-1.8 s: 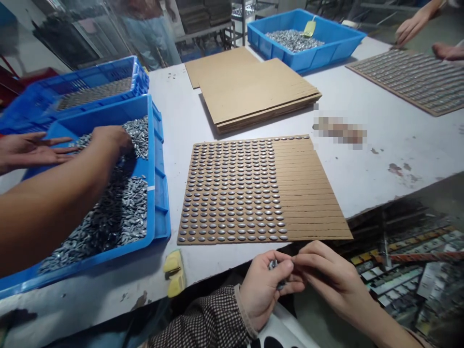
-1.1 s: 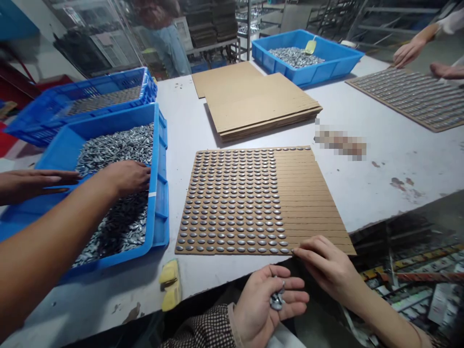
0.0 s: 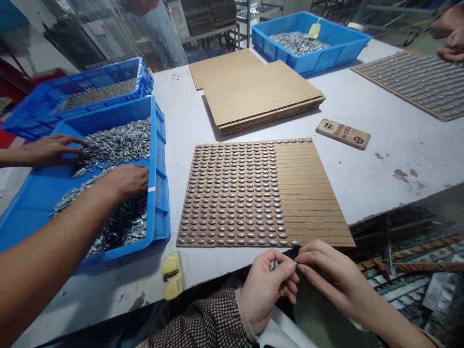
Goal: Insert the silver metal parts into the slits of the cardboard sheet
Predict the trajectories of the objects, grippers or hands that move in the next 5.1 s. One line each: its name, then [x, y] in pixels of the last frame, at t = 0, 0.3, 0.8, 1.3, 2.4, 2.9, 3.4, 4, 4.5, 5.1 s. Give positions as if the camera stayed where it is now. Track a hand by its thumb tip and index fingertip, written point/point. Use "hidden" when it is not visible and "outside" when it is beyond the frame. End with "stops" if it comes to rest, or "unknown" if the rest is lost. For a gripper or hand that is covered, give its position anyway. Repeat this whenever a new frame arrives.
handful of silver metal parts: [276, 268] [285, 278] [289, 297] [281, 273] [283, 278] [280, 264] [282, 274] [278, 283] [275, 272] [273, 275]
oval silver metal part: [295, 265] [295, 252] [292, 236] stops
oval silver metal part: hidden hidden hidden hidden [288, 250] [297, 262] [302, 238] [290, 229] stops
left hand: [295, 261]/[292, 266] [290, 253]/[295, 260] [302, 275]/[299, 273] [277, 241]/[297, 248] [290, 252]/[299, 265] [296, 256]/[293, 256] [288, 258]/[294, 255] [287, 254]/[291, 262] [286, 254]/[283, 251] [297, 262]/[301, 260]
right hand: [305, 266]/[297, 268] [310, 257]/[300, 256] [298, 236]/[297, 240] [295, 263]/[280, 253] [307, 261]/[291, 256] [309, 268]/[302, 258] [310, 247]/[300, 241] [306, 238]/[289, 231] [305, 236]/[288, 229] [303, 268]/[284, 254]

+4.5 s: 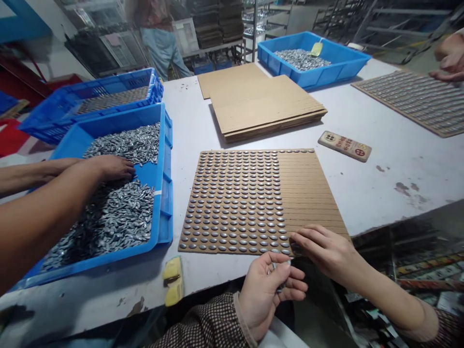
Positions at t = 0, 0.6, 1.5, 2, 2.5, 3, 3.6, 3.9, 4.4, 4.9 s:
handful of silver metal parts: [278, 281] [275, 284] [271, 287] [273, 277] [276, 274] [263, 263] [273, 264] [277, 263] [275, 251] [251, 250]
oval silver metal part: hidden [295, 271] [291, 232] stops
oval silver metal part: hidden hidden hidden hidden [288, 254] [289, 226] stops
oval silver metal part: hidden hidden hidden hidden hidden hidden hidden hidden [291, 243] [287, 219]
left hand: [289, 263]/[286, 260] [300, 271]/[304, 269] [276, 271]/[283, 262] [285, 259]/[287, 257] [286, 252]/[288, 251] [265, 242]/[272, 239] [265, 232]/[290, 237] [280, 237]/[295, 238] [292, 240]/[296, 240] [252, 230]/[261, 231]
right hand: [308, 246]/[291, 238] [306, 278]/[287, 262] [300, 234]/[294, 235] [298, 232]/[295, 235] [300, 267]/[285, 256] [301, 228]/[291, 228] [293, 250]/[278, 241] [296, 252]/[283, 247] [303, 250]/[288, 241] [296, 221]/[289, 220]

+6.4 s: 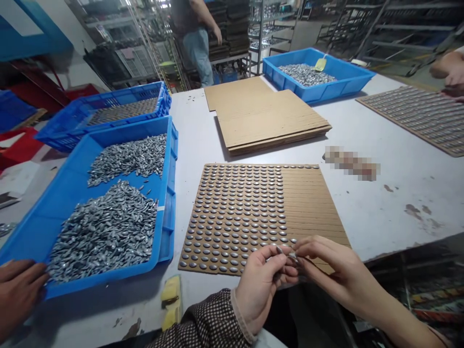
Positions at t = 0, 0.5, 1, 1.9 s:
handful of silver metal parts: [279, 258] [282, 269] [277, 262] [270, 251]
oval silver metal part: [293, 257] [289, 245] [290, 233] [291, 229]
left hand: [289, 257]/[291, 254] [295, 254]/[307, 253] [290, 248]/[292, 249] [286, 244]/[286, 246]
right hand: [305, 262]/[298, 261] [304, 255]/[289, 245] [298, 234]/[292, 236] [303, 253]/[290, 250]

